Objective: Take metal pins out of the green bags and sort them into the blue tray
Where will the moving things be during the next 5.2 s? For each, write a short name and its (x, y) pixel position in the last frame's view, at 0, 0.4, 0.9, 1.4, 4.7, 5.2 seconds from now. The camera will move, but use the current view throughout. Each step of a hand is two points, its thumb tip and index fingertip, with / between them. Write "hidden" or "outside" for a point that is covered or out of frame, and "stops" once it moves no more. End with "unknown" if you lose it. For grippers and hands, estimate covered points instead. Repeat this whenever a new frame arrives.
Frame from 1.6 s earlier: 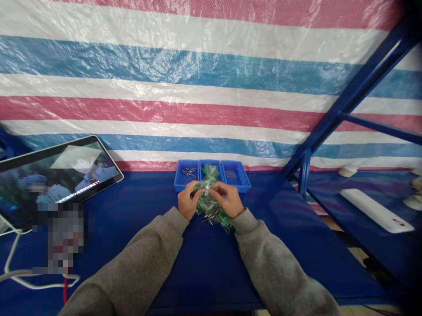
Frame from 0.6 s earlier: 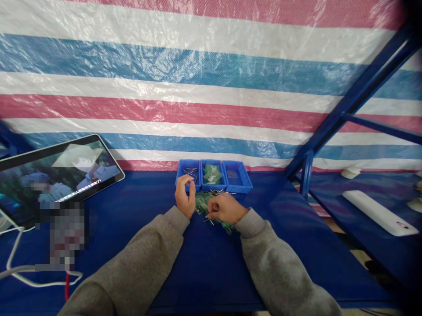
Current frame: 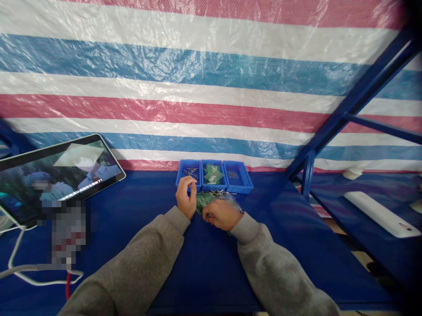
metal pin: hidden (205, 207) (211, 185) (207, 192) (199, 195) (198, 195)
left hand: (195, 184)/(197, 183) (195, 184)/(197, 184) (205, 190)/(207, 185) (212, 195)/(214, 190) (207, 191)/(208, 193) (207, 191)/(208, 194)
right hand: (209, 220)/(205, 221) (205, 211)/(203, 212) (216, 190)/(217, 191) (220, 186)/(220, 187) unknown

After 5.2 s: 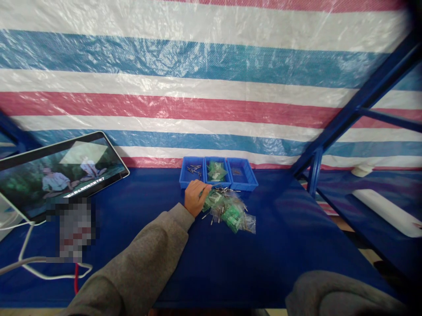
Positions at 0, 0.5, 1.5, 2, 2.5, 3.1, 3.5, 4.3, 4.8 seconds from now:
metal pin: (202, 192) (201, 190) (209, 181) (210, 183) (211, 183) (212, 184) (213, 185) (215, 183) (216, 182)

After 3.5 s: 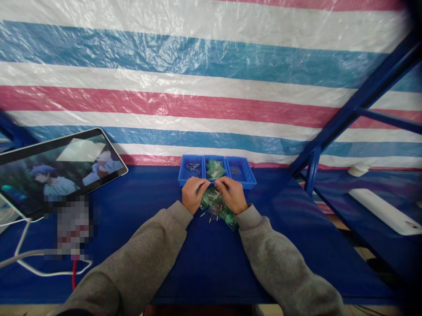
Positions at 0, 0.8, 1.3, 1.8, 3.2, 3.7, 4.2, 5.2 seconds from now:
left hand: (208, 185)/(209, 185) (210, 187)/(213, 187) (209, 185)/(211, 184) (211, 188)/(213, 185) (204, 183)/(207, 176) (205, 183)/(209, 178) (209, 183)/(208, 183) (207, 184)/(210, 184)
right hand: (217, 183)/(215, 187) (222, 178)/(217, 181) (224, 177)/(219, 182) (223, 178)/(218, 182) (215, 186)/(211, 184) (212, 188)/(215, 194) (219, 181)/(219, 193) (216, 183)/(213, 186)

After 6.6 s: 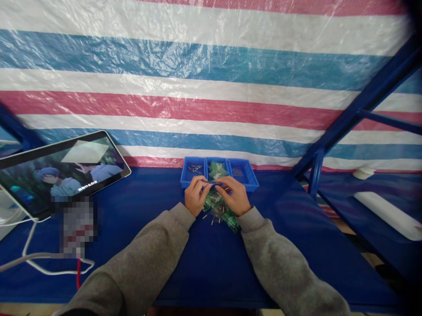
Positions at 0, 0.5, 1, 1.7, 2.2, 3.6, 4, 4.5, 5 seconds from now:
metal pin: (212, 183) (212, 185) (211, 182) (203, 184) (208, 182) (213, 181) (215, 184) (211, 184) (198, 175)
left hand: (209, 187)/(210, 188) (210, 187)/(212, 186) (206, 184)/(207, 182) (204, 184)/(206, 182) (206, 184)/(207, 184) (207, 185)/(210, 182) (212, 188)/(215, 185) (207, 184)/(208, 190) (198, 178)/(197, 177)

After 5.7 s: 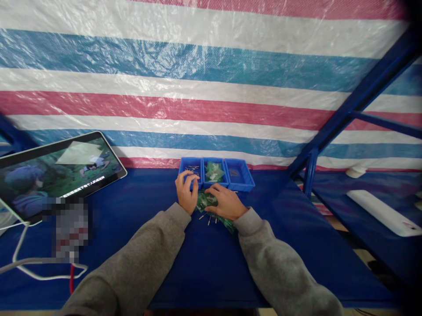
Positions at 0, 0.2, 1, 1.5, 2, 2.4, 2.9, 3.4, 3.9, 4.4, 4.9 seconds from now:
small green plastic bag: (210, 199) (210, 200) (210, 184) stops
left hand: (196, 180)/(199, 179) (197, 181)/(200, 181) (205, 184)/(207, 179) (210, 189)/(210, 186) (209, 189)/(210, 185) (204, 185)/(204, 182) (205, 186)/(209, 186) (207, 187)/(208, 188) (204, 186)/(206, 184) (208, 187)/(208, 188) (204, 188)/(209, 183)
right hand: (206, 210)/(204, 194) (208, 208)/(206, 197) (217, 184)/(214, 186) (217, 183)/(215, 181) (217, 183)/(216, 184) (223, 181)/(219, 172) (218, 183)/(216, 182) (218, 183)/(216, 178) (217, 185)/(214, 175) (217, 184)/(218, 182) (216, 183)/(217, 188)

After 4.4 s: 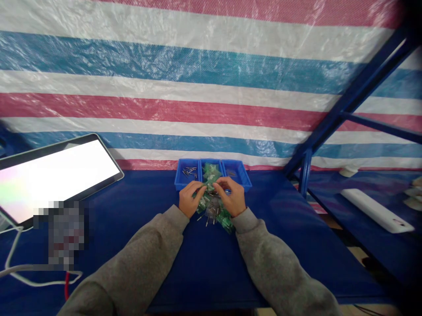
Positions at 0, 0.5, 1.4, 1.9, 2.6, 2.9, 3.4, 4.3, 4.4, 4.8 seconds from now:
left hand: (206, 189)/(206, 189) (202, 189)/(207, 185) (203, 189)/(207, 185) (206, 191)/(203, 178) (203, 188)/(203, 185) (201, 187)/(203, 184) (205, 191)/(208, 181) (200, 186)/(202, 183) stops
right hand: (215, 186)/(215, 184) (214, 185)/(215, 190) (219, 182)/(219, 174) (215, 184)/(216, 181) (222, 182)/(216, 177) (214, 188)/(213, 175) (216, 185)/(219, 177) (212, 189)/(210, 187) stops

